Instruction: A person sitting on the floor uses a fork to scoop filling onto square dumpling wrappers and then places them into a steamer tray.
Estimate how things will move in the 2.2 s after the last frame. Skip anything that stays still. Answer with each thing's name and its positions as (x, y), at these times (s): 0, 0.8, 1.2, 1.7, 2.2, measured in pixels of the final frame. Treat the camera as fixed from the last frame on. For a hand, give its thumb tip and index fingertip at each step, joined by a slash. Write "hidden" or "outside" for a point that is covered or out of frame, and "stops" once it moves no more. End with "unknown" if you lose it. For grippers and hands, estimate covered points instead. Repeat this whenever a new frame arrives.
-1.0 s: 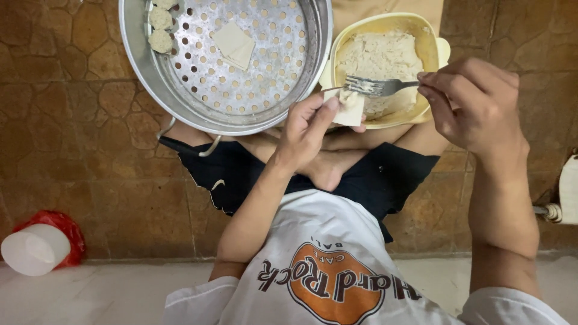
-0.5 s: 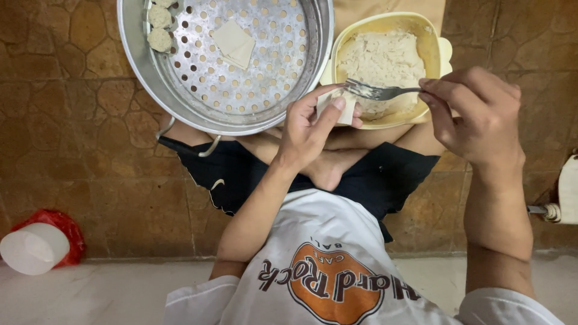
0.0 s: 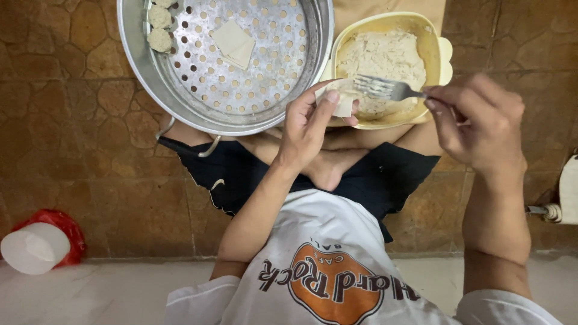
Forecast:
metal fork: (399, 90) (385, 101) (382, 99) (374, 111) (376, 109)
left hand: (335, 99)/(346, 83) (324, 101)/(355, 81) (336, 106)/(355, 75) (318, 91)/(341, 68) (324, 97)/(348, 73)
right hand: (432, 96)/(430, 90) (420, 100)/(421, 98) (416, 98)/(418, 95) (419, 108)/(411, 105) (423, 100)/(407, 99)

